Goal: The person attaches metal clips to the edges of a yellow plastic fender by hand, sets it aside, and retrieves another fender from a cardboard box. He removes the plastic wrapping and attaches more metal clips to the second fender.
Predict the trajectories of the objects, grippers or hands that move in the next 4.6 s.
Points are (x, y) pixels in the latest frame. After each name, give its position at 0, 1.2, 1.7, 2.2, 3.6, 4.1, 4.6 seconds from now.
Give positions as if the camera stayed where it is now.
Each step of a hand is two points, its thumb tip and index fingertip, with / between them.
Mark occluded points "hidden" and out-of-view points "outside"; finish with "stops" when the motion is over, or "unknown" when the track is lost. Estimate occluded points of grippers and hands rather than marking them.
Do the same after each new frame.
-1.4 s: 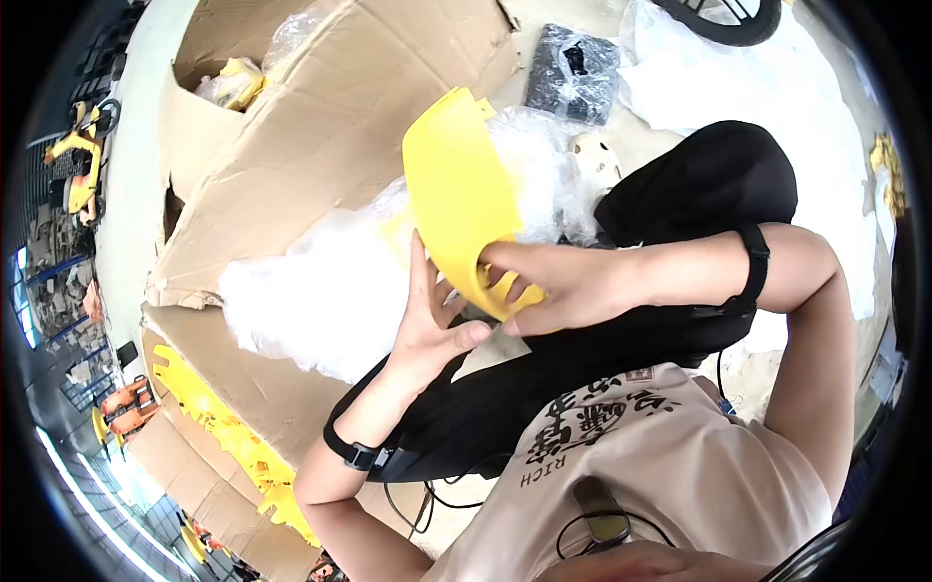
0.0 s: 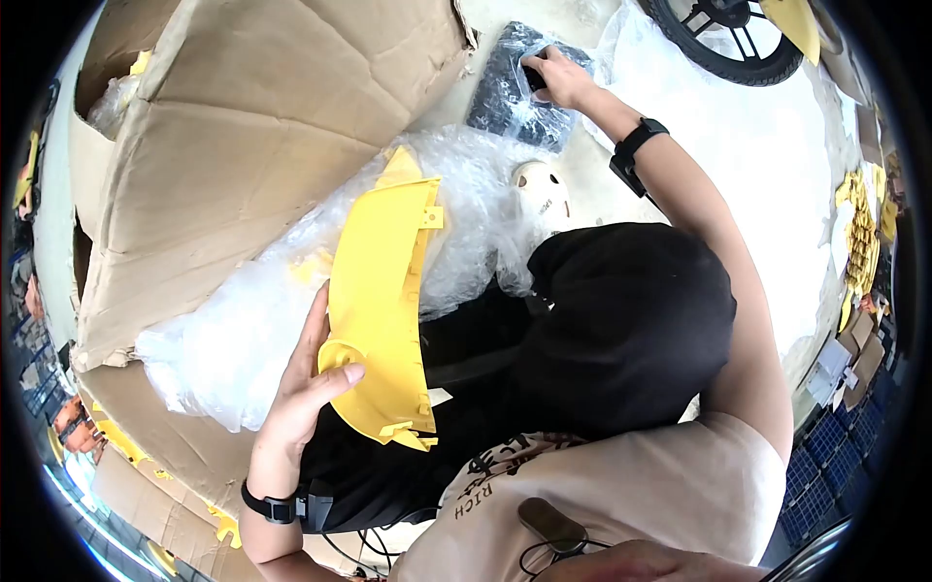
yellow plastic fender: hidden (379, 303) (377, 296) (374, 293) hidden (356, 309) (365, 297)

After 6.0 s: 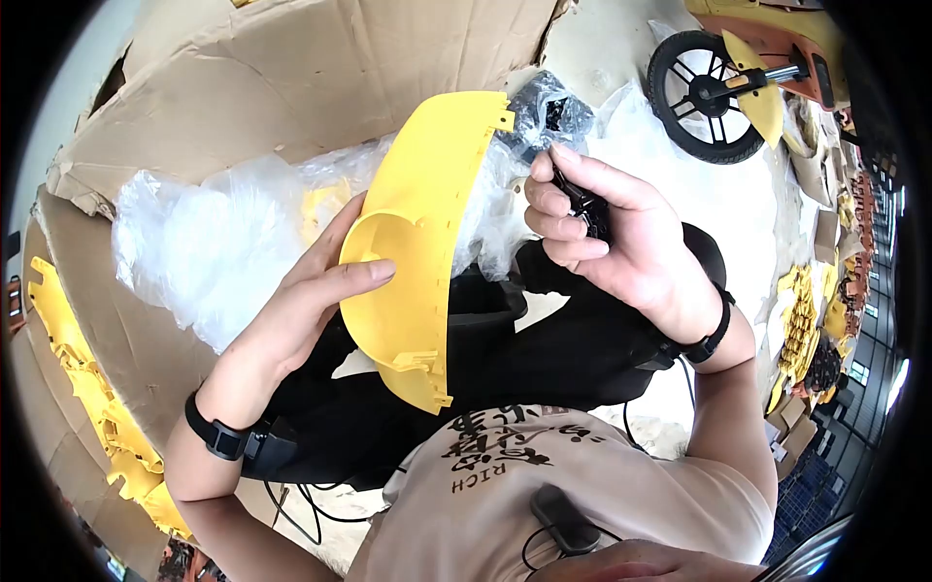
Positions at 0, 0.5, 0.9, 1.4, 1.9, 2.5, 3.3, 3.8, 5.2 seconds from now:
yellow plastic fender: (415, 240) (406, 239) (403, 237) (406, 239) (412, 231) (420, 227) (423, 230) (428, 235) (404, 264)
handful of black metal clips: (585, 207) (568, 223) (565, 224) (566, 225) (580, 203) (576, 202) (574, 199) (568, 202) (551, 226)
black metal clip: hidden hidden (522, 188) (515, 195) (536, 155) (532, 156) (534, 153) (532, 158) (460, 100)
left hand: (394, 262)/(376, 202) (371, 256)/(359, 216) (347, 252)/(380, 224) (349, 262)/(379, 215) (379, 260)/(362, 171) (380, 241)/(364, 172) (381, 298)/(377, 176) (367, 309)/(397, 186) (337, 245)/(379, 229)
right hand: (574, 143)/(547, 170) (541, 169)/(514, 195) (540, 174)/(501, 184) (534, 179)/(508, 190) (558, 145)/(537, 169) (557, 145)/(540, 170) (558, 145)/(541, 167) (550, 150)/(540, 173) (532, 184)/(491, 203)

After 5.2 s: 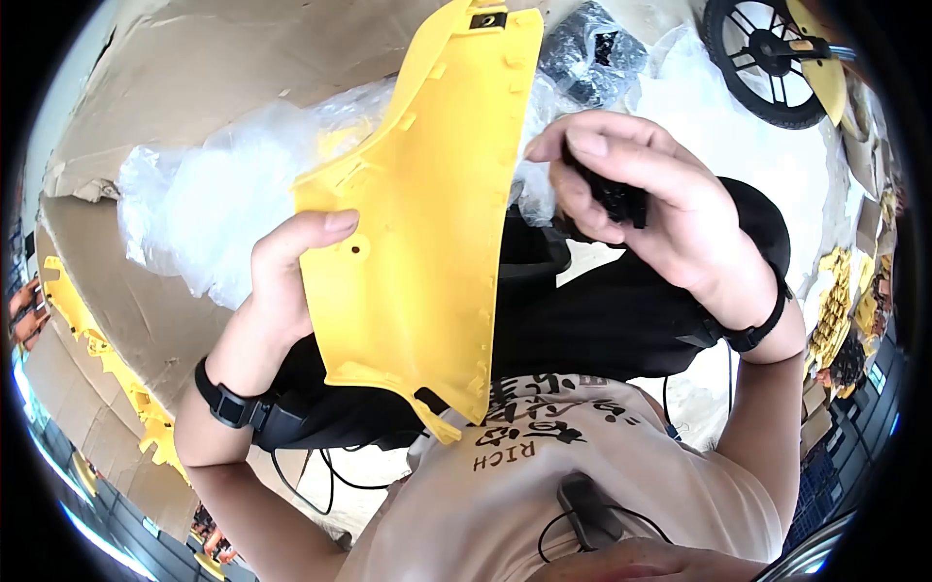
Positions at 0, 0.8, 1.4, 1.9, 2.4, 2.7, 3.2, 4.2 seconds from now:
yellow plastic fender: (422, 226) (458, 238) (455, 213) (454, 237) (444, 224) (441, 223) (464, 215) (487, 232)
handful of black metal clips: (615, 195) (556, 234) (571, 226) (559, 221) (574, 230) (578, 237) (576, 224) (557, 187)
black metal clip: (488, 20) (559, 7) (544, 2) (532, 1) (520, 0) (512, 0) (483, 5) (546, 26)
left hand: (335, 211)/(392, 182) (402, 200)/(466, 188) (405, 196)/(446, 123) (405, 187)/(457, 171) (390, 182)/(435, 168) (386, 178)/(437, 170) (381, 132)/(437, 132) (404, 185)/(427, 136)
right hand: (590, 134)/(532, 156) (500, 178)/(448, 179) (515, 165)/(464, 172) (511, 153)/(458, 164) (535, 174)/(469, 163) (541, 192)/(482, 178) (533, 169)/(487, 160) (497, 196)/(477, 204)

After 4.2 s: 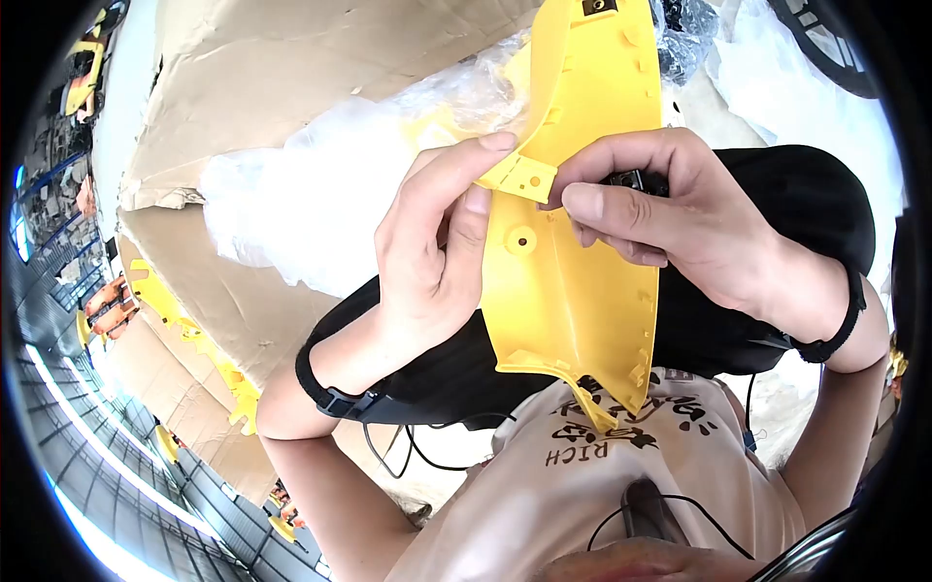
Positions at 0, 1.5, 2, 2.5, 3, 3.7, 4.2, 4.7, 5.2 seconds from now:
yellow plastic fender: (565, 233) (584, 236) (575, 230) (563, 211) (545, 207) (562, 219) (561, 210) (556, 198) (564, 203)
handful of black metal clips: (635, 183) (643, 188) (639, 183) (647, 176) (687, 153) (693, 181) (700, 166) (674, 199) (694, 178)
black metal clip: (599, 6) (623, 34) hidden hidden hidden hidden outside outside outside
left hand: (480, 185)/(496, 138) (498, 190)/(526, 150) (506, 198)/(465, 103) (484, 170)/(487, 127) (433, 137)/(464, 129) (493, 152)/(538, 142) (477, 146)/(524, 143) (476, 167)/(477, 128) (458, 175)/(459, 144)
right hand: (573, 197)/(555, 202) (578, 199)/(561, 215) (579, 188)/(558, 201) (583, 187)/(566, 198) (644, 119)/(618, 135) (673, 114)/(618, 111) (678, 96)/(622, 84) (637, 138)/(586, 128) (654, 115)/(614, 105)

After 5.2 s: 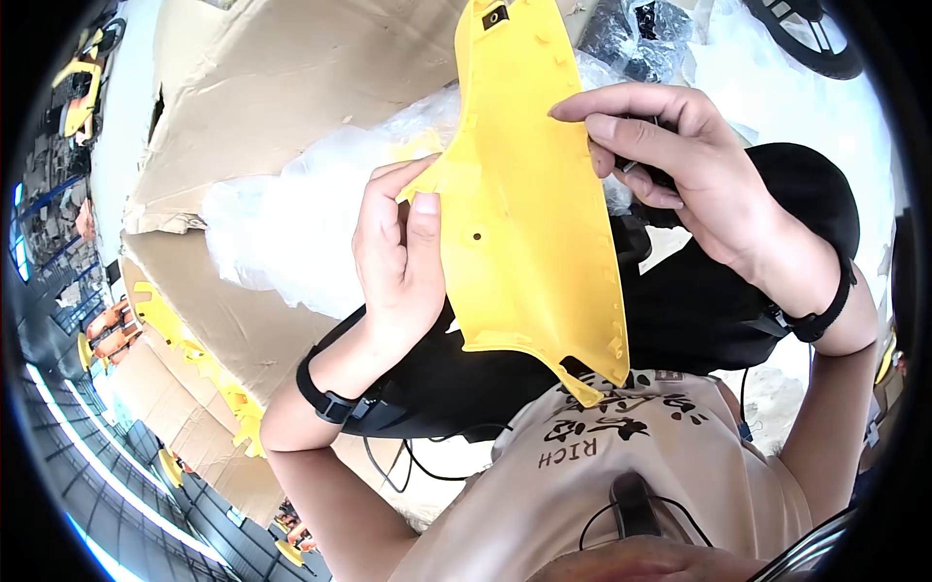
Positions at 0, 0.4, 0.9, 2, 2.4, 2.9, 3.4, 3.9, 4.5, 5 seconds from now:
yellow plastic fender: (527, 211) (541, 228) (538, 273) (519, 288) (510, 293) (517, 290) stops
handful of black metal clips: (647, 175) (637, 175) (606, 230) (571, 264) (549, 271) (544, 266) (539, 258) (542, 255) (535, 254) (530, 257)
black metal clip: (495, 17) (506, 43) (510, 118) (480, 123) (468, 130) (476, 125) stops
black metal clip: hidden hidden hidden (512, 238) (494, 246) (484, 258) (481, 253) (480, 253) (471, 254) (471, 259)
left hand: (432, 193)/(433, 166) (436, 214)/(378, 138) (424, 252)/(479, 175) (428, 262)/(470, 213) (430, 271)/(451, 236) (458, 267)/(459, 233) (455, 264)/(461, 229) (459, 267)/(462, 233) stops
right hand: (602, 121)/(567, 117) (598, 124)/(564, 131) (573, 205)/(540, 196) (525, 234)/(506, 237) (507, 243)/(516, 264) (497, 251)/(500, 274) (493, 249)/(489, 268) (492, 246)/(497, 266) (489, 245)/(491, 267) (492, 250)/(484, 278)

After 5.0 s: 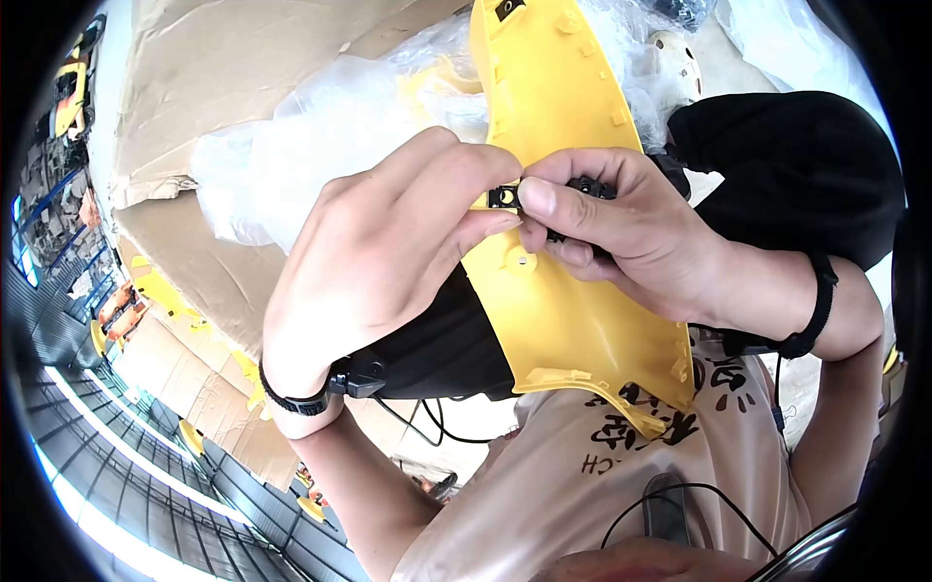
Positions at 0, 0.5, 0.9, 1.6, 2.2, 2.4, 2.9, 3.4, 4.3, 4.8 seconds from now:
yellow plastic fender: (574, 244) (582, 241) (551, 210) (522, 188) (552, 174) (556, 149) (528, 141) (532, 151) (529, 139) (526, 138)
handful of black metal clips: (588, 195) (593, 198) (591, 196) (693, 97) (678, 126) (695, 122) (722, 130) (684, 163) (691, 180) (687, 195)
black metal clip: (508, 7) (519, 4) (458, 8) hidden hidden hidden outside outside outside outside
black metal clip: (504, 196) (508, 192) (504, 203) (440, 147) (514, 122) (505, 67) (429, 58) (453, 55) (453, 49) (477, 49)
left hand: (487, 217)/(494, 169) (498, 213)/(505, 164) (476, 230)/(495, 167) (399, 162)/(377, 47) (462, 146)/(448, 72) (488, 174)/(504, 111) (448, 177)/(495, 136) (465, 166)/(503, 141) (463, 164)/(500, 130) (466, 154)/(505, 113)
right hand: (535, 184)/(521, 223) (539, 182)/(520, 216) (533, 184)/(514, 219) (616, 62)/(582, 39) (617, 91)/(624, 124) (636, 64)/(630, 91) (694, 49)/(598, 66) (663, 59)/(575, 102) (670, 99)/(597, 124) (657, 144)/(575, 115)

